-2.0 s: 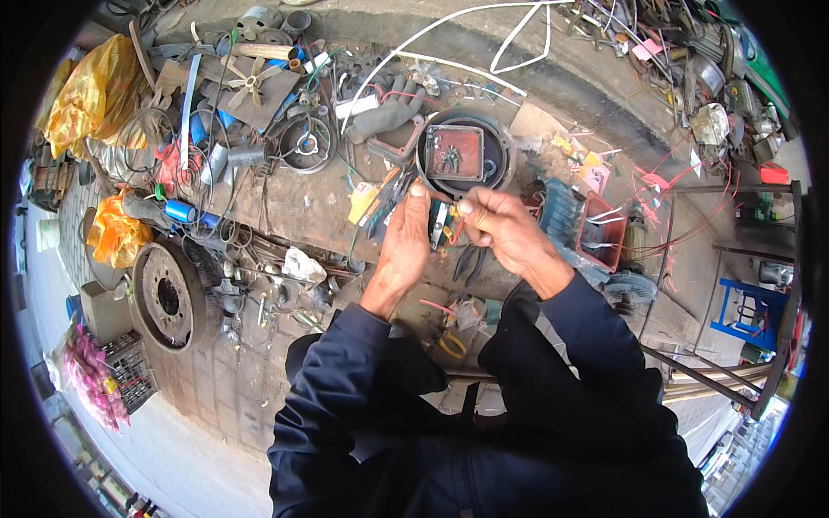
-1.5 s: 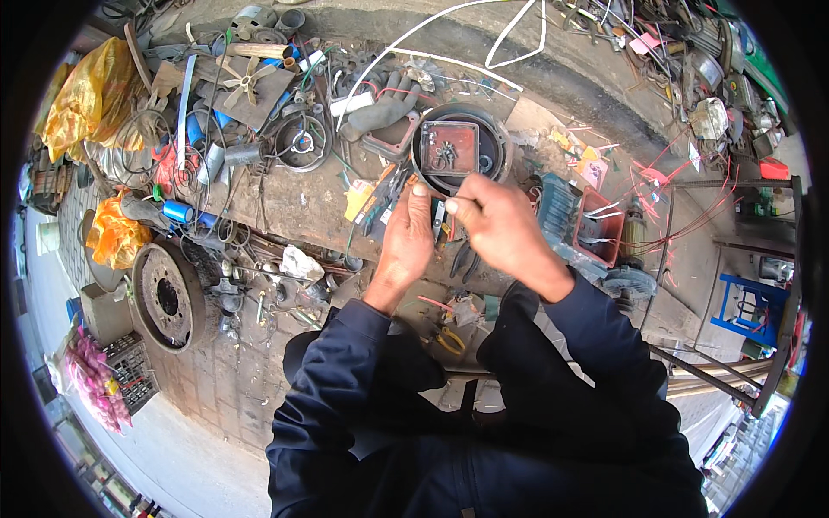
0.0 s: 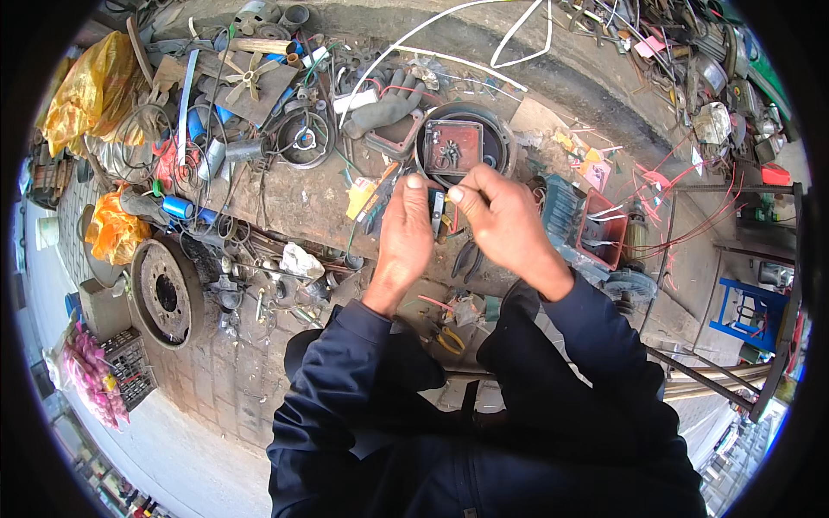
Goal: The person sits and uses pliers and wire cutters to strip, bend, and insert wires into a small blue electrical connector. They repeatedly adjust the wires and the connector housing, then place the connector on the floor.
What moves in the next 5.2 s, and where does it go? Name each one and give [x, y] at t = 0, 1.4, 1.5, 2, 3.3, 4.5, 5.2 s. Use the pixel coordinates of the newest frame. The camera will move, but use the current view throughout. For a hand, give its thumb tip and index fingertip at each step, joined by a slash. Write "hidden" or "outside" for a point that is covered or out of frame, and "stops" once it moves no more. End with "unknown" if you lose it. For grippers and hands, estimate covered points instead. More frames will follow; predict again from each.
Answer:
small connector with thin wires: [437, 190] [441, 187] [443, 190] [442, 190] [438, 202] hidden [459, 201]
left hand: [415, 177]/[434, 193] [418, 174]/[439, 189] [417, 174]/[440, 190] [416, 175]/[443, 195] [426, 182]/[429, 183] [452, 229]/[450, 220] [447, 194]/[441, 204]
right hand: [456, 196]/[468, 201] [457, 189]/[463, 203] [458, 189]/[464, 205] [458, 188]/[461, 205] [454, 206]/[465, 200] [464, 213]/[466, 211] [465, 201]/[473, 206]

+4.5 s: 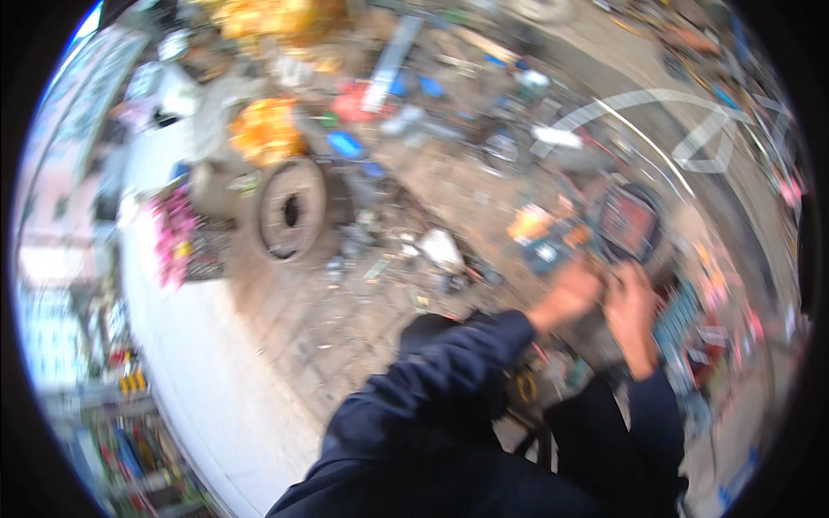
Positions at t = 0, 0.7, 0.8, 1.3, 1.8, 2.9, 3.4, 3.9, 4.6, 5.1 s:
left hand: [593, 289]/[594, 280] [601, 257]/[590, 263] [602, 257]/[590, 264] [601, 256]/[590, 260] [602, 256]/[592, 261] [604, 253]/[594, 259] [605, 254]/[596, 261] [606, 254]/[597, 258] [602, 252]/[596, 251] [606, 255]/[604, 261]

